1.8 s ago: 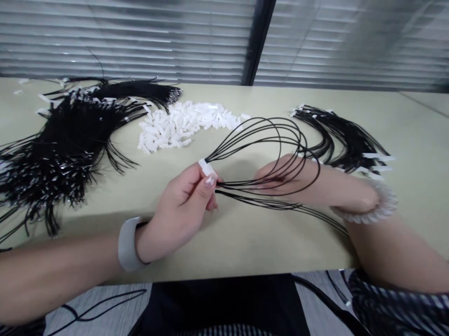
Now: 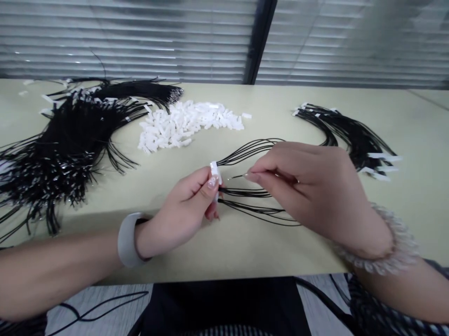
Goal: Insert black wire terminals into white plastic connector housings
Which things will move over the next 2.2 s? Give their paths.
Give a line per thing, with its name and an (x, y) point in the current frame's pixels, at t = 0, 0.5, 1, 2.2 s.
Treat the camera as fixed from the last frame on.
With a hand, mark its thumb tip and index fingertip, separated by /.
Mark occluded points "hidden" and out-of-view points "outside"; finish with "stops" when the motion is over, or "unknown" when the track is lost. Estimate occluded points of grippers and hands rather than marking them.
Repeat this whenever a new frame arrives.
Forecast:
black wire harness with white connectors: (253, 185) (248, 189) (245, 175) (253, 179)
left hand: (218, 177)/(222, 191) (220, 179)/(222, 194) (215, 166)/(215, 181) (219, 175)/(222, 188)
right hand: (256, 173)/(254, 181) (252, 176)/(246, 186) (259, 169)/(267, 172) (278, 152)/(272, 127)

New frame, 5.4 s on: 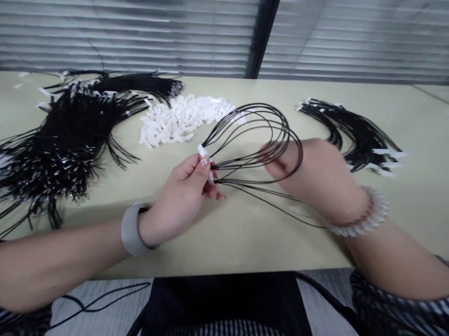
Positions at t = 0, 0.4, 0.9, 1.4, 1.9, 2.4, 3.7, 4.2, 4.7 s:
black wire harness with white connectors: (251, 161) (253, 163) (253, 175) (253, 177) (249, 190) (247, 167) (255, 166) (261, 168) (255, 172)
left hand: (212, 159)/(215, 172) (214, 158)/(216, 172) (222, 165)/(225, 179) (222, 166)/(224, 182) (231, 176)/(225, 195) (218, 162)/(220, 176) (221, 164)/(222, 178) (239, 155)/(233, 172) (238, 160)/(234, 176)
right hand: (266, 157)/(267, 162) (363, 88)/(353, 57) (271, 162)/(271, 169) (271, 165)/(271, 172) (247, 175)/(247, 183) (261, 177)/(265, 181) unknown

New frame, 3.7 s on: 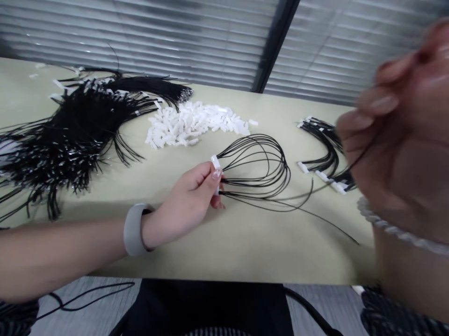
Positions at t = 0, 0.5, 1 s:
left hand: (222, 170)/(221, 184) (240, 163)/(232, 179) (238, 168)/(233, 184)

